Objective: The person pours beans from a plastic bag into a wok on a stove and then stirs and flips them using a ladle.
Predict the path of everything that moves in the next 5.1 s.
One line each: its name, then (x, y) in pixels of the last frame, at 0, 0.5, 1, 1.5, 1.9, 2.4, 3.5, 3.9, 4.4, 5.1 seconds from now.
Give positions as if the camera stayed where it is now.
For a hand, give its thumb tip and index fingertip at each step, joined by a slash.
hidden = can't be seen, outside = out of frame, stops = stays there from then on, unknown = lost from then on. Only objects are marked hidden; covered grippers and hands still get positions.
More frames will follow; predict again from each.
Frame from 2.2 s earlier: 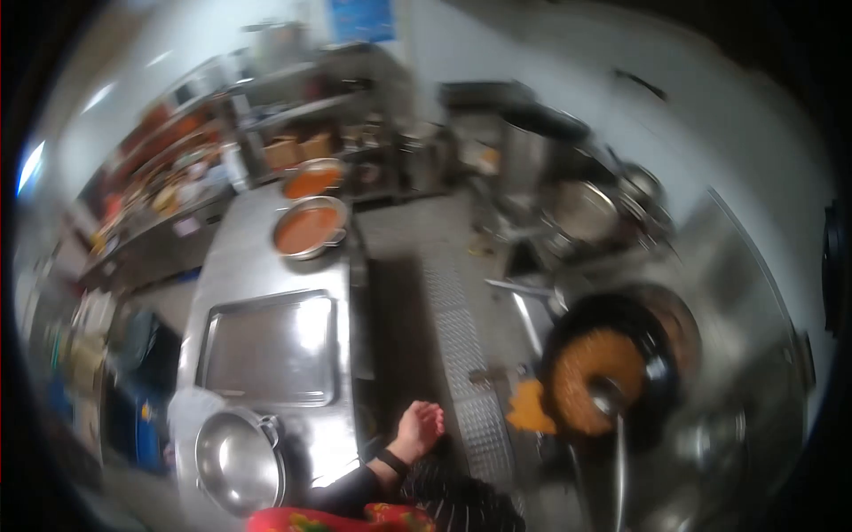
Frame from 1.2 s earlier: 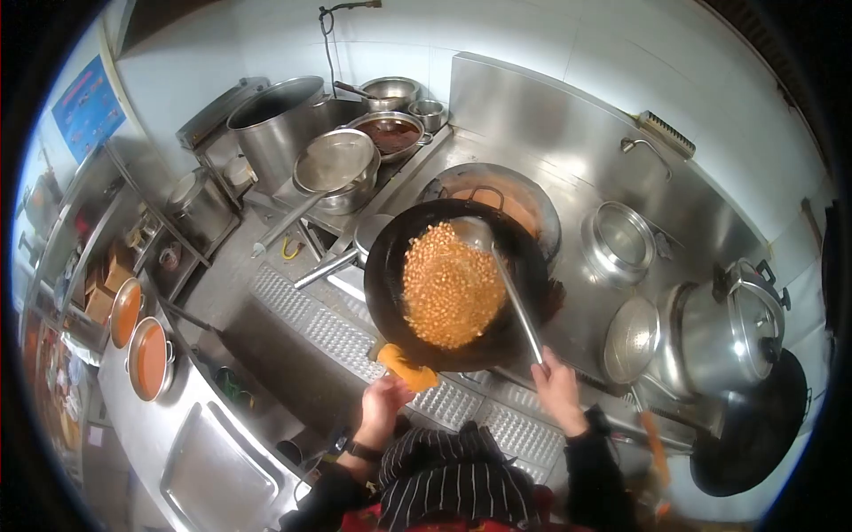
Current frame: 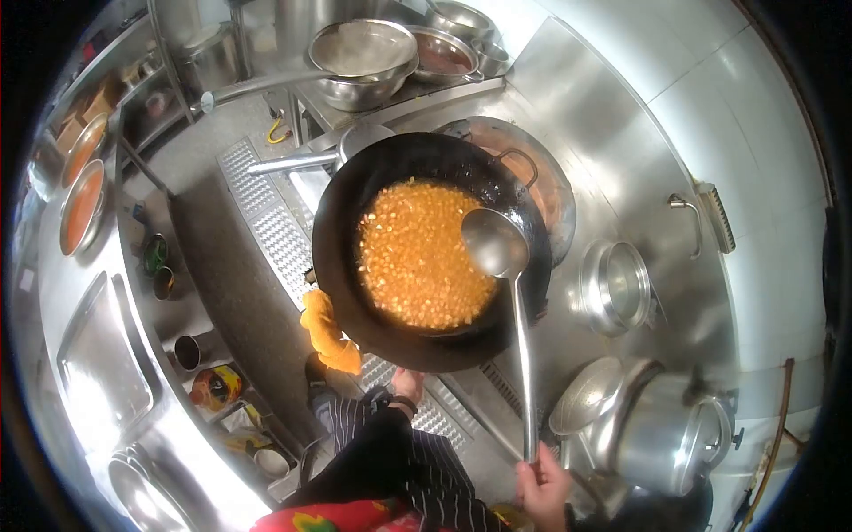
long steel ladle: (522, 326) (479, 331) (456, 342) (491, 374) (489, 377) (480, 404) (482, 422) (482, 415) (595, 405) (627, 387)
left hand: (412, 358)/(410, 355) (411, 358)/(413, 356) (322, 361)/(326, 364) (273, 395)/(276, 387) (264, 380)/(269, 383) (260, 384)/(265, 387) (257, 387)/(265, 388) (258, 387)/(263, 389) (256, 386)/(258, 393) (316, 294)/(334, 317)
right hand: (526, 466)/(541, 439) (503, 466)/(507, 437) (484, 470)/(476, 453) (495, 506)/(490, 482) (484, 506)/(479, 486) (501, 517)/(497, 518) (533, 521)/(542, 490) (536, 520)/(543, 489) outside/(564, 523) (550, 476)/(554, 463)

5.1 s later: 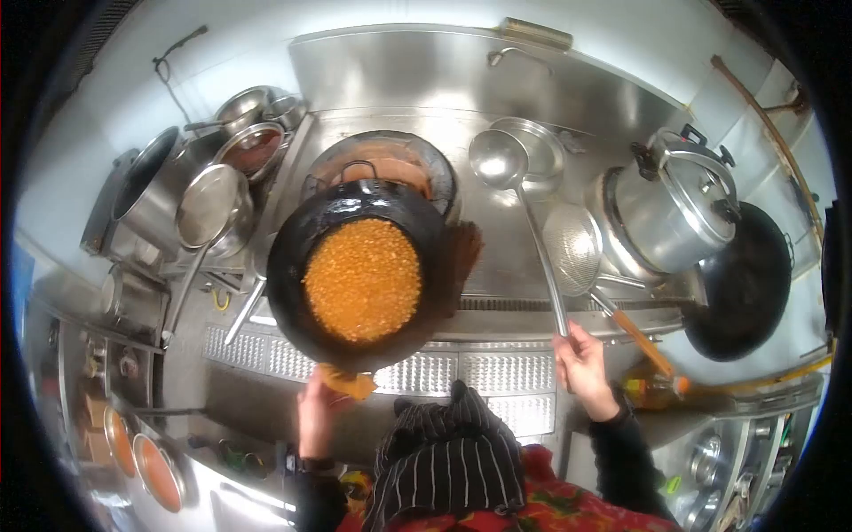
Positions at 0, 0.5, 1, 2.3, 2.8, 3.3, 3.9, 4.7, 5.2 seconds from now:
black wok: (362, 275) (364, 251) (368, 196) (372, 189) stops
long steel ladle: (537, 237) (465, 267) (452, 230) (406, 170) (393, 210) (393, 210) (393, 210) (418, 230) (386, 206)
orange cloth: (346, 383) (352, 349) (372, 278) (375, 257) stops
brown bamboo wok brush: (458, 263) (458, 263) (458, 263) (458, 263) (458, 263) (466, 238) (428, 220) stops
left hand: (312, 369)/(338, 372) (338, 336)/(340, 327) (359, 267)/(363, 266) (364, 245)/(366, 246) (288, 311)/(299, 306) (277, 360)/(285, 357) (285, 372)/(290, 371) (318, 447)/(324, 453) (292, 414)/(307, 413)
right hand: (557, 340)/(552, 329) (487, 381)/(487, 357) (492, 334)/(491, 313) (432, 224)/(439, 208) (443, 241)/(455, 245) (458, 296)/(480, 283) (430, 254)/(448, 242) (489, 290)/(489, 270) (430, 255)/(436, 239)

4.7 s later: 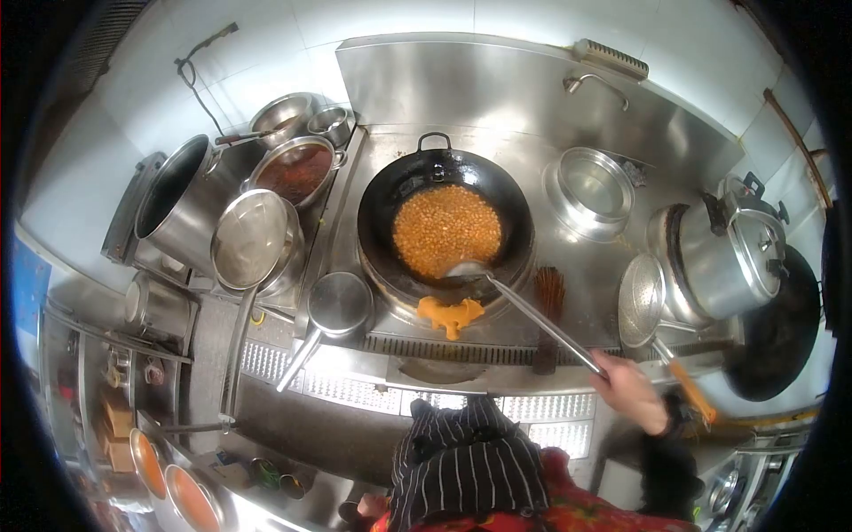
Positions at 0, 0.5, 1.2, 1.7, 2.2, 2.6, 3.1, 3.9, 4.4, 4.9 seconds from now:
long steel ladle: (530, 311) (479, 267) (493, 256) (498, 294) (509, 307) (485, 259) (506, 225) (505, 298) (497, 293) (480, 234)
left hand: (374, 487)/(380, 493) (348, 457)/(363, 455) (386, 476)/(393, 480) (361, 464)/(369, 462) (389, 465)/(389, 464) (380, 460)/(378, 464) (395, 481)/(389, 482) (378, 462)/(386, 463) (387, 467)/(388, 467) (391, 478)/(389, 478)
right hand: (593, 376)/(593, 353) (526, 325)/(531, 305) (522, 307)/(525, 310) (539, 367)/(537, 358) (571, 364)/(570, 344) (532, 315)/(534, 298) (531, 282)/(537, 270) (550, 372)/(552, 353) (549, 352)/(553, 332) (511, 293)/(515, 276)

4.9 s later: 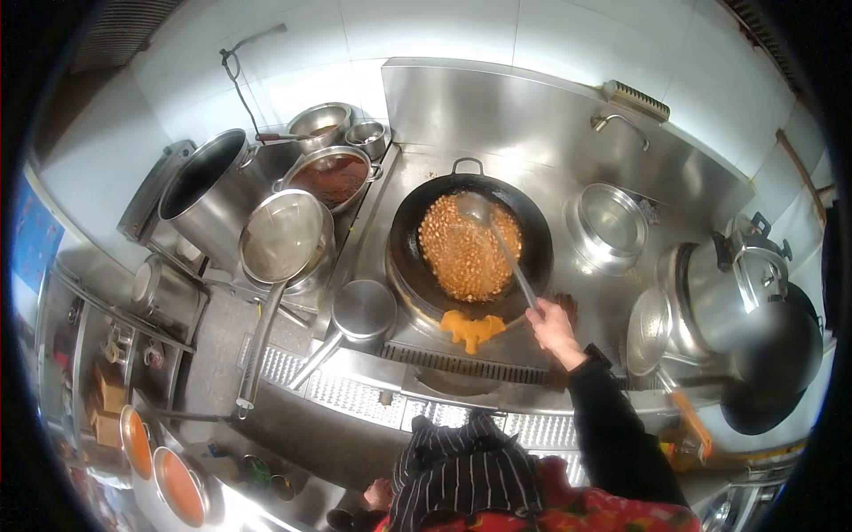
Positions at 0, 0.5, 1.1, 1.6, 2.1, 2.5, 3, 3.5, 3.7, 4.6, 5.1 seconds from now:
long steel ladle: (509, 255) (508, 279) (518, 300) (552, 270) (509, 305) (522, 312) (518, 310) (514, 253) (528, 255) (526, 324) (509, 293)
left hand: (391, 487)/(388, 487) (394, 488)/(389, 483) (395, 481)/(390, 481) (389, 473)/(389, 473) (389, 477)/(388, 482) (389, 475)/(389, 478) (390, 477)/(388, 476) (387, 481)/(391, 486) (395, 486)/(394, 488) (387, 474)/(388, 474) (384, 469)/(388, 471)
right hand: (532, 312)/(536, 298) (533, 320)/(531, 324) (552, 360)/(547, 363) (568, 328)/(571, 323) (534, 354)/(533, 358) (559, 383)/(563, 368) (559, 369)/(563, 354) (536, 313)/(542, 306) (543, 310)/(549, 306) (575, 390)/(577, 372) (550, 350)/(556, 341)

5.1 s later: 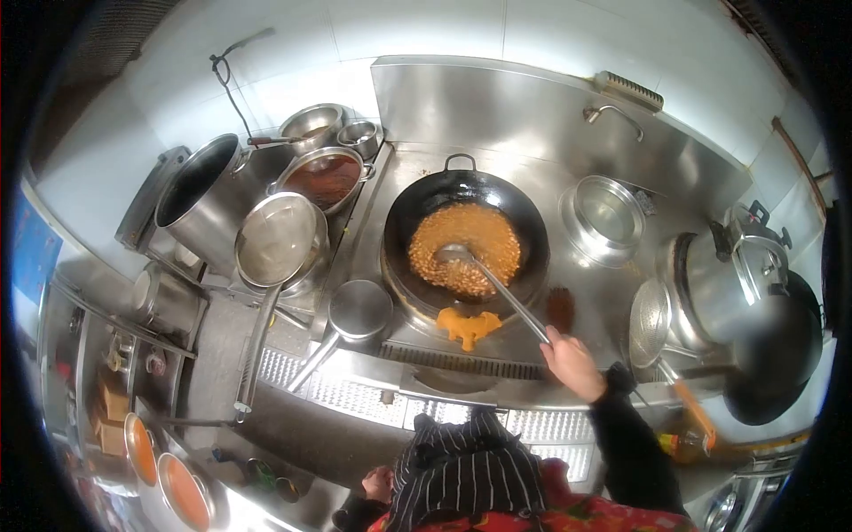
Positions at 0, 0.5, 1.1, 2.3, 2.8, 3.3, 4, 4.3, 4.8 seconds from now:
long steel ladle: (503, 289) (524, 238) (512, 304) (506, 257) (515, 276) (515, 304) (499, 283) (501, 248) (503, 282)
left hand: (386, 469)/(390, 471) (397, 489)/(398, 484) (385, 471)/(389, 474) (387, 472)/(391, 476) (396, 485)/(397, 480) (386, 470)/(390, 470) (386, 467)/(389, 466) (394, 482)/(390, 479) (390, 484)/(391, 478)
right hand: (547, 346)/(552, 336) (542, 295)/(550, 285) (541, 369)/(542, 372) (537, 314)/(542, 306) (538, 325)/(538, 332) (549, 376)/(554, 356) (544, 343)/(548, 324) (528, 306)/(534, 294) (525, 334)/(525, 338)

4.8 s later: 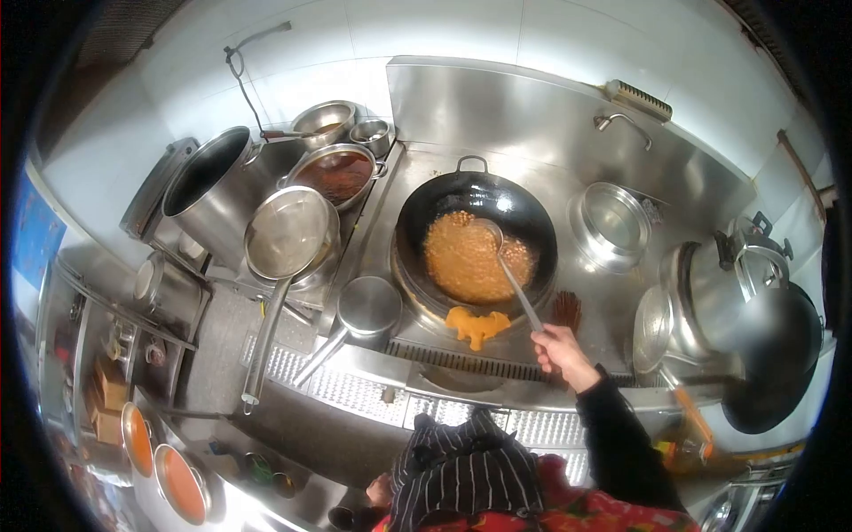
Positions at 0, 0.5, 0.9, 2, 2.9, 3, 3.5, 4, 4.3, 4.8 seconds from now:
long steel ladle: (514, 282) (527, 311) (531, 324) (523, 281) (538, 328) (533, 321) (520, 271) (535, 271) (516, 300) (514, 286)
right hand: (534, 334)/(534, 337) (562, 386)/(568, 364) (576, 386)/(579, 366) (543, 338)/(543, 339) (589, 390)/(589, 371) (581, 385)/(583, 367) (557, 330)/(561, 316) (553, 324)/(554, 321) (543, 347)/(544, 351) (543, 351)/(540, 347)

